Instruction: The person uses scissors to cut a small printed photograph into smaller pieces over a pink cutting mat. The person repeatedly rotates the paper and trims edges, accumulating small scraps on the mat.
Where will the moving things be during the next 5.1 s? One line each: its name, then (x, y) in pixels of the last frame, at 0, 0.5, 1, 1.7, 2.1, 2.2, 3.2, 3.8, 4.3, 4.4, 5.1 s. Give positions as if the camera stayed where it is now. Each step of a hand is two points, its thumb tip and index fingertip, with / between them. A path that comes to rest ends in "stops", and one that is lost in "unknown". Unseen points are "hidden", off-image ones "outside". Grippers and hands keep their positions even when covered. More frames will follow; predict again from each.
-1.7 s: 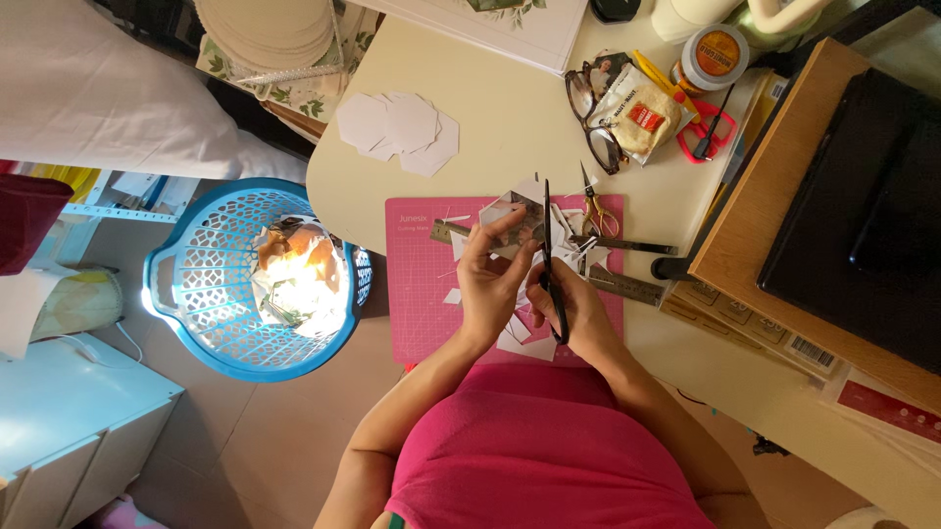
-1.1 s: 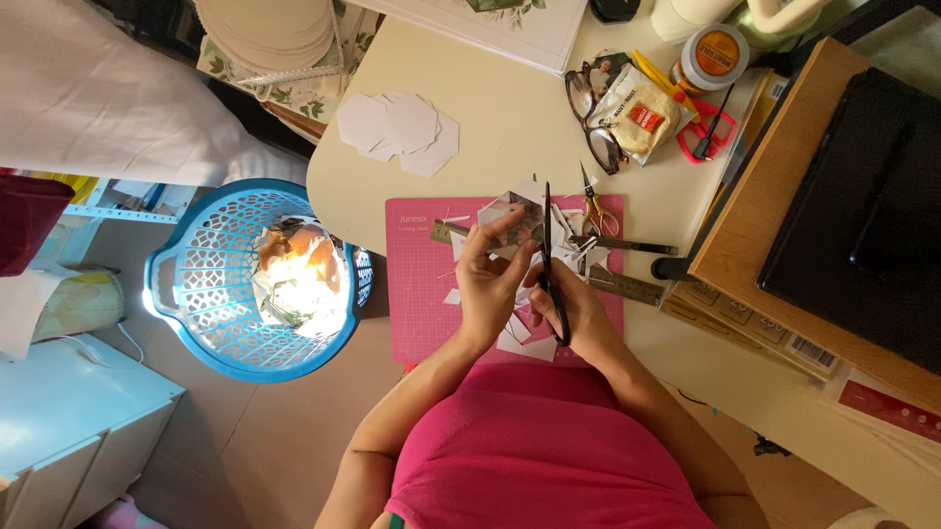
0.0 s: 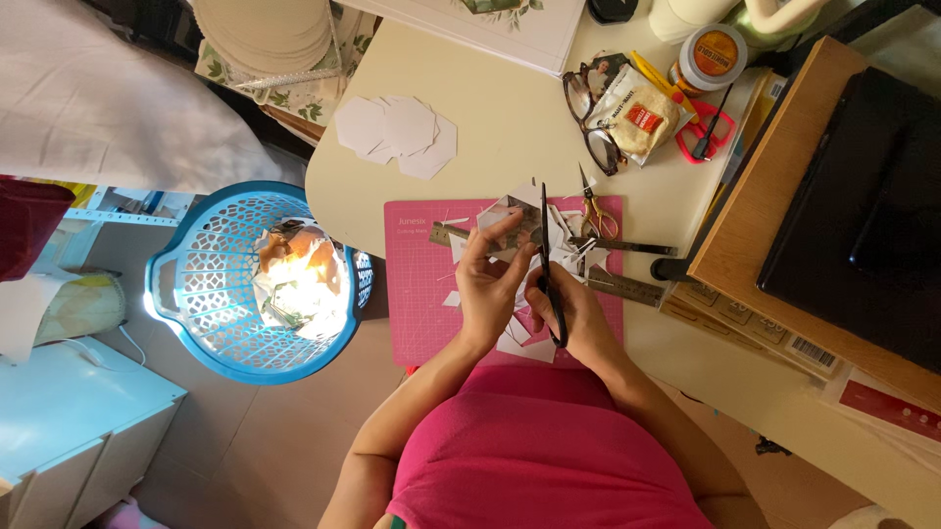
left hand: (529, 247)/(519, 216) (530, 247)/(519, 216) (529, 247)/(518, 216) (528, 247)/(517, 216) (509, 234)/(504, 210) (515, 240)/(508, 215) (528, 252)/(524, 224) stops
right hand: (529, 288)/(528, 289) (528, 289)/(529, 292) (526, 290)/(528, 291) (524, 289)/(529, 294) (527, 303)/(530, 302) (526, 311)/(524, 308) (528, 298)/(527, 294) stops

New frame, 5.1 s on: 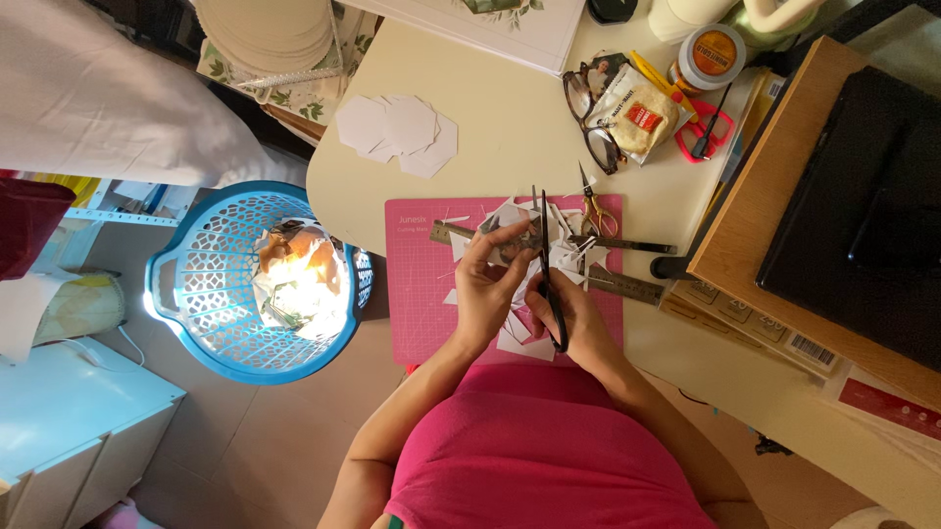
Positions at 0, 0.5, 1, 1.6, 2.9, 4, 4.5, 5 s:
large black scissors: (545, 272) (545, 272) (544, 273) (542, 283) (563, 235) (535, 258) stops
small printed photograph: (512, 234) (511, 234) (509, 236) (513, 235) (502, 241) (503, 214) stops
left hand: (527, 253)/(525, 225) (528, 255)/(524, 225) (528, 256)/(524, 228) (522, 256)/(524, 237) (516, 254)/(476, 221) (522, 239)/(507, 206) stops
right hand: (528, 293)/(529, 294) (527, 294)/(528, 297) (526, 296)/(528, 299) (529, 304)/(521, 302) (534, 250)/(532, 255) (516, 281)/(510, 262) stops

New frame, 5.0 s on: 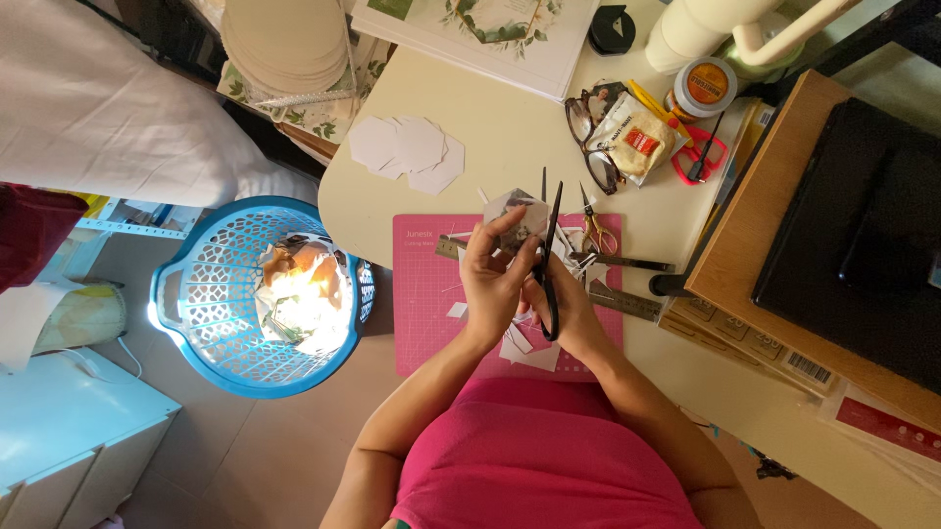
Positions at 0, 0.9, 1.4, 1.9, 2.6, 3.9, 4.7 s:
large black scissors: (545, 260) (546, 258) (545, 263) (545, 265) (545, 272) (549, 279) (548, 280)
small printed photograph: (516, 219) (515, 220) (515, 226) (515, 230) (515, 242) stops
left hand: (534, 242)/(522, 211) (529, 242)/(521, 212) (530, 249)/(522, 218) (531, 252)/(522, 223) (531, 263)/(524, 233) (532, 255)/(532, 227) (531, 256)/(532, 227)
right hand: (527, 281)/(521, 264) (522, 277)/(523, 277) (523, 283)/(522, 283) (523, 285)/(523, 288) (528, 295)/(524, 302) stops

